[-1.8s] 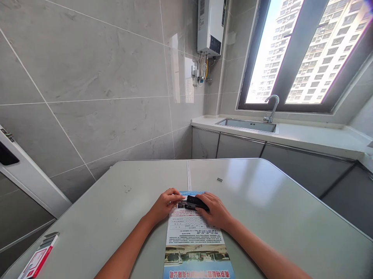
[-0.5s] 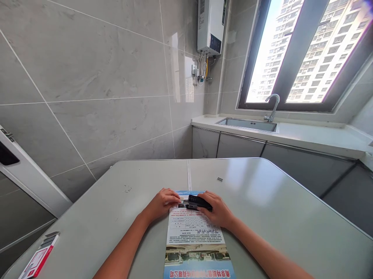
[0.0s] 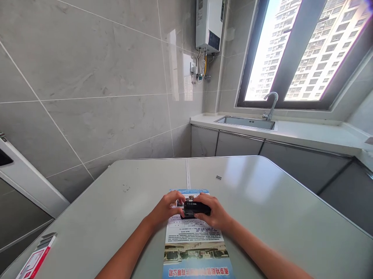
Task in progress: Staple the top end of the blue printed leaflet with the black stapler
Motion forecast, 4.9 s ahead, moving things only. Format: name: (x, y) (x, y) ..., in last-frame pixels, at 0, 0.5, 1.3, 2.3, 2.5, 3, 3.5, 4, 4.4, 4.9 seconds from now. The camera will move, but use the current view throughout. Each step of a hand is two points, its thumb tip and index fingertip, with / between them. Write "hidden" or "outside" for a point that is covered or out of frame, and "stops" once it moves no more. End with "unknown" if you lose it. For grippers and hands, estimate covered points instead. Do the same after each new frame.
black stapler: (196, 208) (196, 204) (219, 197) (211, 192) (210, 191) (210, 192) (209, 192) (207, 194) (208, 189) (219, 187)
left hand: (188, 215)/(184, 205) (186, 208)/(184, 202) (186, 212)/(188, 197) (187, 217)/(190, 201) stops
right hand: (195, 216)/(193, 206) (196, 210)/(195, 201) (221, 200)/(216, 193) (210, 196)/(202, 185) (211, 195)/(201, 186) (211, 195)/(200, 187) (211, 194)/(200, 188) (210, 195)/(198, 190) (213, 193)/(201, 185) (227, 192)/(218, 179)

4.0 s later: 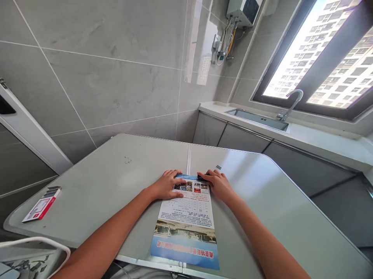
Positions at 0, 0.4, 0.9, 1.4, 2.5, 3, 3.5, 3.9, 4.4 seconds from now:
black stapler: (205, 178) (206, 174) (217, 174) (191, 184) (222, 191) (224, 191) (225, 192) (225, 192) (205, 193)
blue printed leaflet: (187, 215) (187, 215) (187, 215) (186, 211) (221, 208) (223, 209) (223, 209) (223, 209) (200, 210)
left hand: (182, 197)/(187, 183) (183, 195)/(187, 182) (182, 194)/(187, 182) (181, 195)/(185, 183) (174, 174)/(180, 175) (173, 174)/(180, 175) (169, 171)/(175, 171) (165, 169)/(171, 169) (165, 170)/(171, 169)
right hand: (208, 180)/(197, 174) (211, 179)/(200, 169) (224, 180)/(218, 167) (197, 191)/(192, 179) (227, 198)/(215, 183) (226, 196)/(219, 186) (237, 173)/(241, 181) (234, 181)/(225, 179) unknown

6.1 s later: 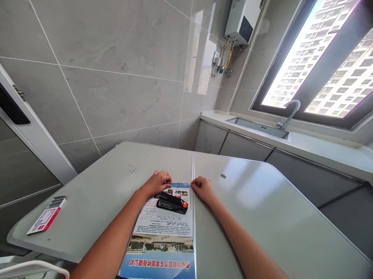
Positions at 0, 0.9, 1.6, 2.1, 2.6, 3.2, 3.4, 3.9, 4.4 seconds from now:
small strip of staples: (223, 176) (223, 176) hidden hidden (176, 173) stops
right hand: (192, 185)/(191, 186) (187, 184)/(185, 187) (216, 175)/(213, 172) (211, 176)/(206, 173) (177, 174)/(174, 170) (247, 186)/(246, 187) (249, 187)/(249, 190) (249, 187)/(249, 190) (232, 185)/(232, 189)

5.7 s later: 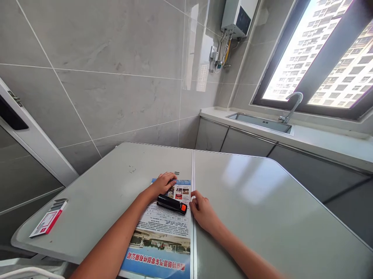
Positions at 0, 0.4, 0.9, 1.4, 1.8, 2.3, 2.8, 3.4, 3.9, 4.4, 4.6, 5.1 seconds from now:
black stapler: (172, 205) (172, 205) (172, 205) (176, 204) (189, 205) (202, 204) (195, 197) (198, 198) (199, 198) (199, 198) (199, 198) (201, 194)
blue printed leaflet: (164, 223) (163, 221) (163, 222) (169, 223) (184, 223) (198, 224) stops
left hand: (176, 181)/(175, 183) (176, 180)/(173, 184) (175, 178)/(172, 182) (177, 183)/(179, 181) (178, 188)/(181, 187) (179, 197)/(184, 189) (179, 196)/(183, 192) (181, 203)/(184, 194) (186, 207)/(184, 200) (187, 208)/(184, 200) (186, 208)/(184, 200) (187, 200)/(188, 189)
right hand: (192, 202)/(190, 201) (190, 204)/(190, 208) (191, 206)/(194, 211) (196, 207)/(200, 211) (208, 206)/(215, 207) (212, 190)/(215, 195) (198, 202)/(189, 189) (212, 193)/(211, 195) (215, 195)/(222, 205) (215, 197)/(226, 205) (211, 192)/(214, 199) (201, 200)/(200, 196)

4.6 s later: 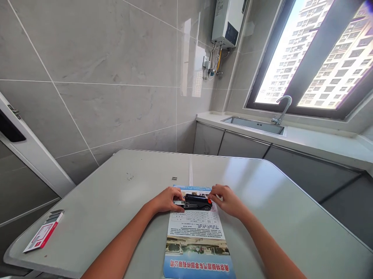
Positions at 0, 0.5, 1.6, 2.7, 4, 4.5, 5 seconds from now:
black stapler: (197, 202) (198, 198) (202, 196) (196, 215) (200, 214) stops
small strip of staples: hidden hidden (185, 188) (186, 196) (219, 179) (219, 178) (222, 177)
left hand: (184, 213)/(182, 205) (185, 205)/(186, 194) (174, 186)/(179, 182) (187, 198)/(189, 192) (170, 183)/(175, 182) (172, 182)/(176, 182) (178, 181)/(183, 182)
right hand: (207, 196)/(211, 203) (199, 204)/(198, 200) (204, 202)/(206, 198) (193, 208)/(185, 204) (225, 186)/(220, 183) (223, 184)/(218, 178) (219, 182)/(217, 178)

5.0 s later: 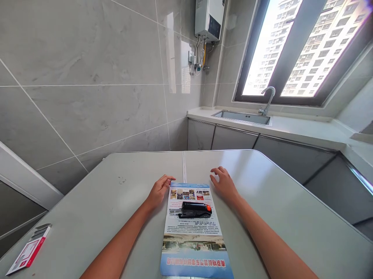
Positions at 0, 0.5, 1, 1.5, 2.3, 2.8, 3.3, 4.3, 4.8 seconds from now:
black stapler: (195, 210) (192, 206) (194, 195) (194, 196) (191, 204) (206, 179) (217, 186) (213, 184) (211, 187)
blue printed leaflet: (193, 226) (193, 226) (193, 226) (193, 226) (193, 226) (193, 226) (192, 223) (187, 229) (184, 232)
left hand: (171, 180)/(176, 181) (177, 191)/(178, 189) (180, 198)/(183, 195) (181, 199)/(184, 197) (186, 205)/(183, 198) (180, 192)/(183, 183) (178, 196)/(182, 186) (177, 200)/(181, 193) (191, 210)/(196, 198)
right hand: (212, 176)/(210, 173) (193, 209)/(188, 200) (197, 199)/(193, 191) (197, 201)/(193, 192) (193, 209)/(188, 201) (206, 183)/(205, 176) (216, 188)/(212, 182) (210, 189)/(204, 180) (209, 192)/(201, 184)

